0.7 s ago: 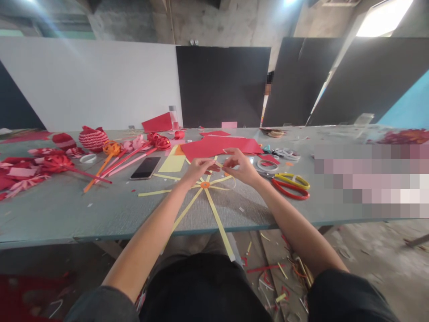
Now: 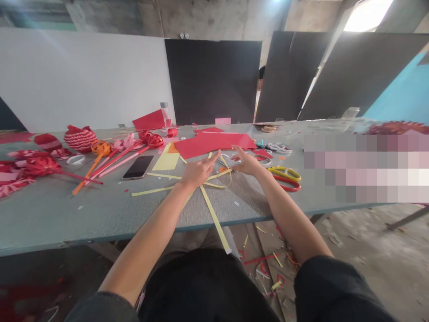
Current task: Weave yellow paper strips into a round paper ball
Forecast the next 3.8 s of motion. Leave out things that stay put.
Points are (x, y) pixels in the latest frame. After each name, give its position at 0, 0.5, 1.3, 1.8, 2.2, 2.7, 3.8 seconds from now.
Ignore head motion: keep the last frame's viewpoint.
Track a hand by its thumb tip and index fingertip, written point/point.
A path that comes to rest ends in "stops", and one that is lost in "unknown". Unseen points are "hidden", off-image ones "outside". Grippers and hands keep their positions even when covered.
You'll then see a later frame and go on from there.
left hand: (212, 166)/(218, 153) (213, 176)/(215, 156) (205, 166)/(196, 150) (211, 161)/(212, 164) (213, 162)/(213, 156) (214, 166)/(213, 167) (215, 162)/(213, 159)
right hand: (233, 168)/(231, 147) (224, 171)/(222, 151) (231, 168)/(230, 151) (232, 158)/(232, 148) (221, 160)/(222, 148) (223, 156)/(224, 144) (220, 159)/(226, 144)

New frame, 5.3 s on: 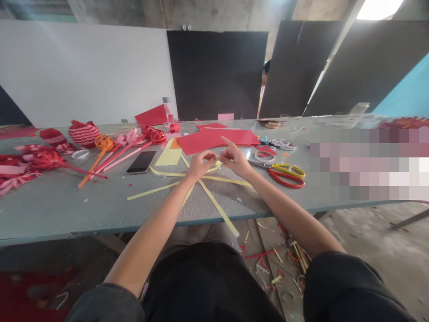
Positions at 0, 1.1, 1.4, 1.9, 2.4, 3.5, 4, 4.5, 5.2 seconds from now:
yellow paper strip star with orange center: (199, 178) (199, 178) (200, 178) (200, 179) (199, 179) (200, 177) (204, 184) stops
left hand: (216, 158)/(216, 158) (218, 159)/(217, 161) (215, 157)/(215, 159) (217, 160)/(217, 161) (216, 159)/(218, 161) (196, 159)/(199, 154) (210, 177)/(207, 174) (211, 179)/(207, 174) (204, 155)/(206, 158)
right hand: (218, 158)/(218, 138) (219, 160)/(219, 144) (220, 158)/(222, 140) (222, 160)/(219, 147) (219, 160)/(217, 146) (239, 145)/(254, 122) (215, 160)/(212, 140) (210, 156)/(209, 138) (208, 161)/(207, 149)

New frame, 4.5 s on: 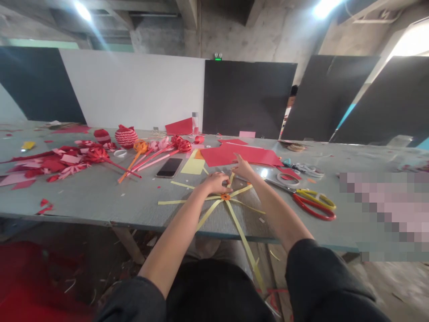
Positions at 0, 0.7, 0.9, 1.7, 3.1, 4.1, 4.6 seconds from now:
left hand: (232, 192)/(228, 187) (230, 168)/(231, 171) (231, 168)/(234, 169) (236, 171)/(236, 171) (235, 173)/(234, 173) (236, 169)/(236, 171) (231, 165)/(234, 167)
right hand: (233, 169)/(233, 153) (234, 174)/(234, 163) (239, 172)/(240, 167) (239, 171)/(248, 169) (240, 173)/(246, 169) (235, 176)/(240, 171) (242, 172)/(245, 166)

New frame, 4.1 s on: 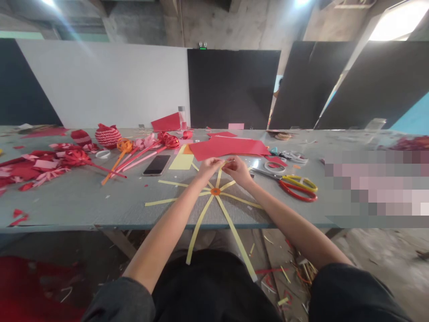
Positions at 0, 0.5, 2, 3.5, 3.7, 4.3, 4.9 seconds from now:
white tape roll: (274, 167) (274, 167) (267, 149) (231, 158) (237, 150) (271, 171) (271, 171)
left hand: (223, 162)/(223, 164) (218, 158)/(221, 159) (230, 181)/(229, 175) (229, 163)/(220, 166) (207, 151)/(200, 156) (214, 154)/(221, 168) (201, 174)/(195, 174)
right hand: (222, 169)/(227, 163) (228, 164)/(231, 158) (265, 154)/(263, 151) (226, 164)/(226, 166) (235, 157)/(231, 159) (224, 170)/(223, 164) (230, 164)/(228, 154)

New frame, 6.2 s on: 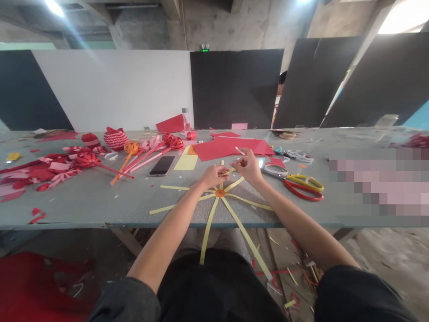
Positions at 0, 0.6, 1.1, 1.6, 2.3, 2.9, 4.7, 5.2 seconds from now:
yellow paper strip star with orange center: (220, 193) (220, 192) (220, 193) (221, 193) (220, 193) (220, 193) (222, 180) (229, 175)
left hand: (230, 178)/(231, 172) (230, 168)/(231, 165) (228, 160)/(228, 159) (230, 161)/(229, 160) (230, 163)/(231, 161) (226, 167)/(226, 168) (189, 146)/(187, 145) (219, 159)/(214, 175)
right hand: (231, 163)/(238, 150) (232, 160)/(233, 151) (230, 160)/(231, 163) (232, 158)/(233, 162) (233, 159)/(233, 162) (230, 166)/(227, 167) (217, 179)/(220, 158) (222, 171)/(232, 153)

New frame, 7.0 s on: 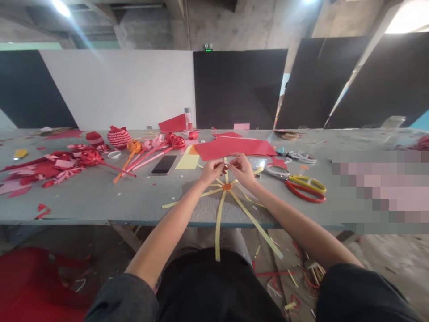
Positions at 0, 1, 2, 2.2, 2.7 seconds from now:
left hand: (226, 164)/(226, 170) (229, 165)/(230, 170) (226, 166)/(227, 168) (222, 160)/(222, 163) (191, 153)/(192, 152)
right hand: (227, 165)/(230, 157) (230, 163)/(232, 157) (229, 164)/(226, 166) (229, 162)/(226, 164) (231, 163)/(227, 158)

